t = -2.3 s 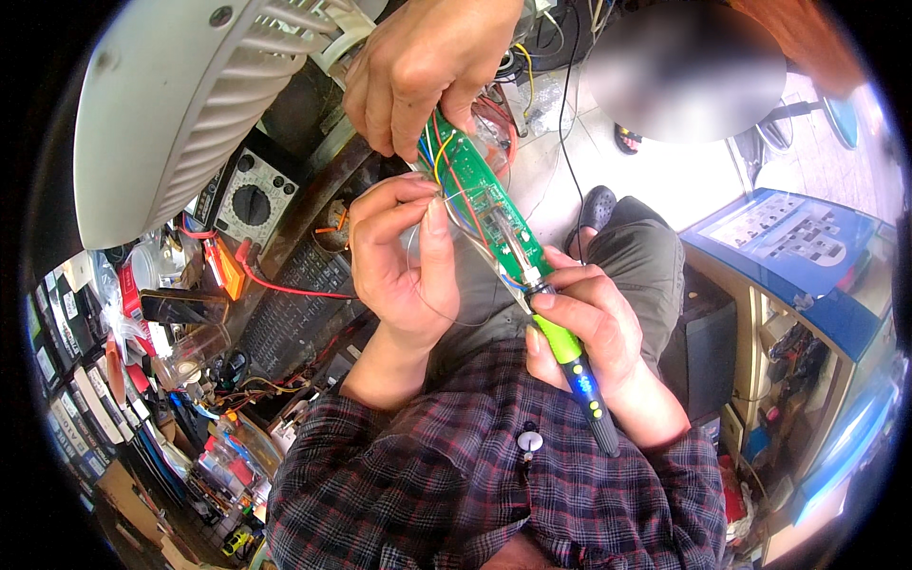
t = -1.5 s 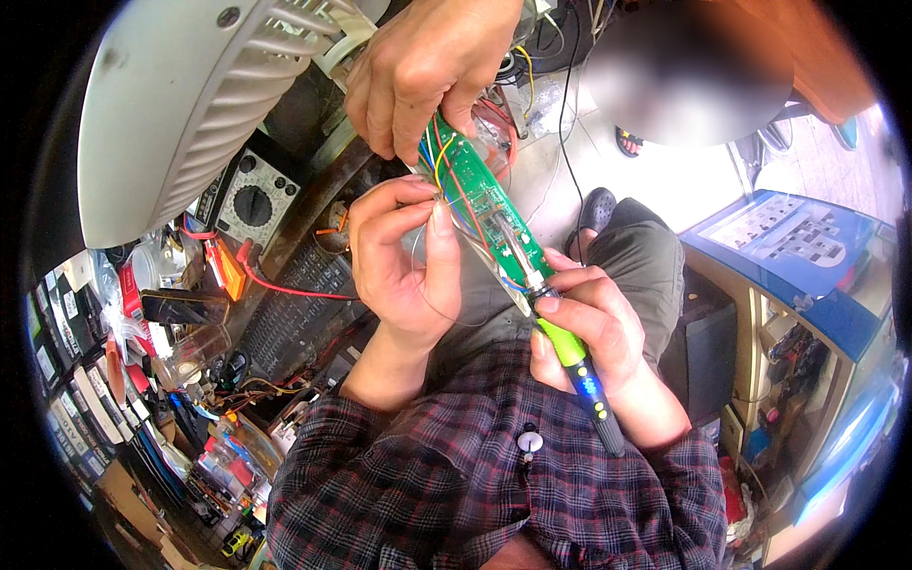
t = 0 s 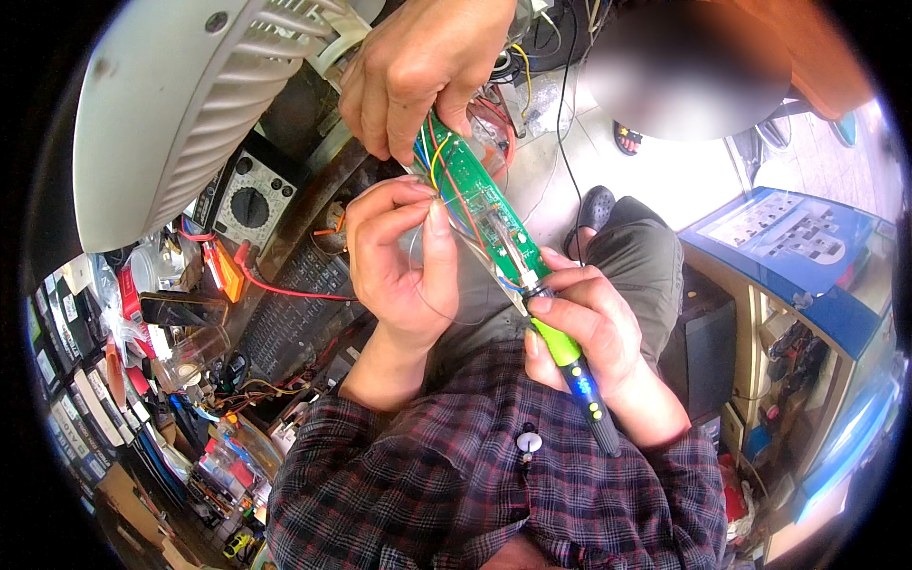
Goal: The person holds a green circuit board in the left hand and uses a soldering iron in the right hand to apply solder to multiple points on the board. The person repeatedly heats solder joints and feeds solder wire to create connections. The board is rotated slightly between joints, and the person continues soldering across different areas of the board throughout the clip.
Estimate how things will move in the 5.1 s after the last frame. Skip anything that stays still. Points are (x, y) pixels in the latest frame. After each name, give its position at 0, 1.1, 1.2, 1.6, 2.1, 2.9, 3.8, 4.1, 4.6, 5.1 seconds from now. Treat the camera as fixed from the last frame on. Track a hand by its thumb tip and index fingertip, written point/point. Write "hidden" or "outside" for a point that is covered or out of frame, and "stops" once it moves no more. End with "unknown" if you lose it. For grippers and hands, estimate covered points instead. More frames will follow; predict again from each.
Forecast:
green and black soldering iron: (557, 341) (557, 339) (557, 339) (554, 344) (617, 339) (635, 331) (592, 301) (608, 305) (598, 308) (590, 313)
thin solder wire: (412, 249) (416, 248) (417, 248) (410, 246) (407, 248) (470, 327) (496, 324) (422, 300) (417, 247) (418, 248)
left hand: (432, 212)/(424, 205) (440, 210)/(431, 202) (438, 209)/(429, 203) (433, 210)/(425, 203) (430, 216)/(418, 208) (501, 325)/(485, 321) (530, 320)/(517, 308) (458, 268)/(438, 266) (451, 211)/(427, 205) (453, 207)/(431, 203)
right hand: (518, 330)/(530, 302) (516, 330)/(530, 298) (515, 329)/(529, 298) (514, 332)/(523, 306) (577, 355)/(612, 320) (590, 323)/(611, 295) (546, 318)/(551, 308) (564, 323)/(582, 283) (579, 321)/(602, 274) (561, 327)/(590, 281)

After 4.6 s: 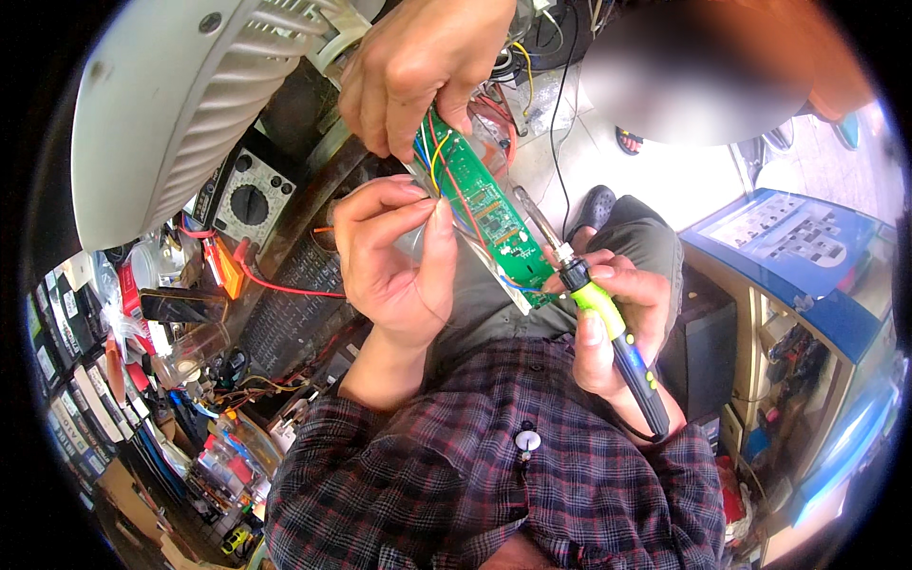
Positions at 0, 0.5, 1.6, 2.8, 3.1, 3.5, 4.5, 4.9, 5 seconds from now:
right hand: (576, 321)/(600, 273) (559, 327)/(588, 281) stops

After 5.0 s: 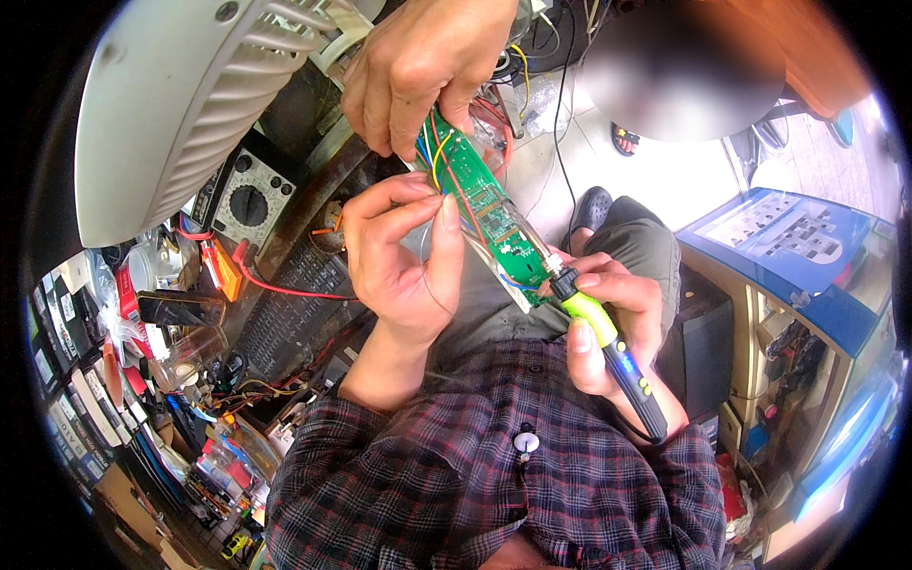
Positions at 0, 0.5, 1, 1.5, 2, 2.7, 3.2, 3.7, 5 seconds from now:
green and black soldering iron: (589, 312) (584, 311) (583, 312) (589, 312) (585, 312) (583, 312) (606, 314) (629, 317) (599, 313)
thin solder wire: (422, 247) (426, 246) (421, 246) (423, 246) (426, 246) (428, 246) (420, 246) (412, 247) (411, 270)

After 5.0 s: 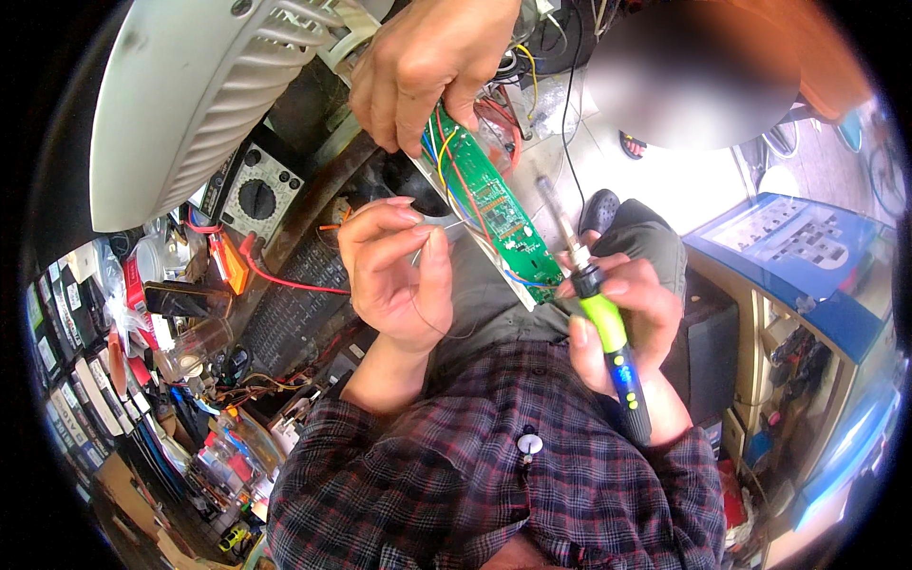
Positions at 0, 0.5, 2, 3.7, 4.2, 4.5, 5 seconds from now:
green and black soldering iron: (600, 311) (628, 297) (623, 296) (600, 288) (607, 287) (626, 290) (628, 296)
thin solder wire: (415, 265) (435, 286) (454, 268) (471, 236) (468, 229) (432, 220) (406, 232)
left hand: (435, 235)/(422, 231) (465, 260)/(447, 255) (477, 242)/(463, 234) (479, 233)/(469, 224) (473, 220)/(464, 215) (447, 205)/(437, 196) (427, 202)/(416, 200)
right hand: (563, 324)/(605, 286) (586, 298)/(622, 277) (584, 312)/(620, 261) (553, 290)/(586, 243) (560, 295)/(593, 245) (584, 294)/(630, 239) (601, 300)/(626, 249)

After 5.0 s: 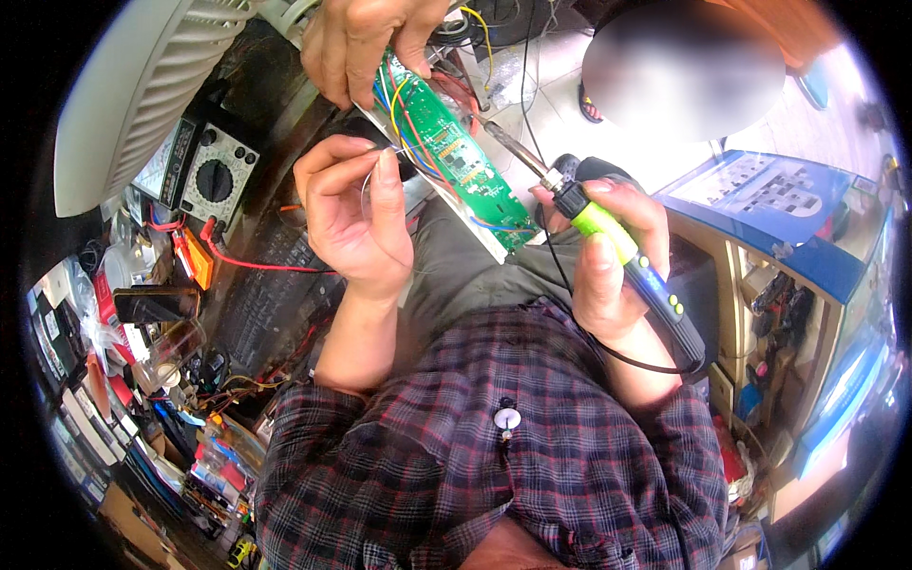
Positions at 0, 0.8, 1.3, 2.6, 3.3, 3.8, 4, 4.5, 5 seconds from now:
green and black soldering iron: (600, 231) (635, 255) (658, 269) (572, 232) (562, 230) stops
thin solder wire: (363, 191) (375, 237) (396, 252) (391, 190) (395, 190) (394, 189) (393, 188) (395, 188) hidden
left hand: (383, 159)/(372, 157) (392, 200)/(382, 199) (416, 214)/(410, 214) (411, 163)/(389, 164) stops
right hand: (572, 238)/(593, 183) (614, 257)/(630, 201) (631, 277)/(652, 228) (539, 246)/(559, 191) (531, 244)/(550, 187) stops

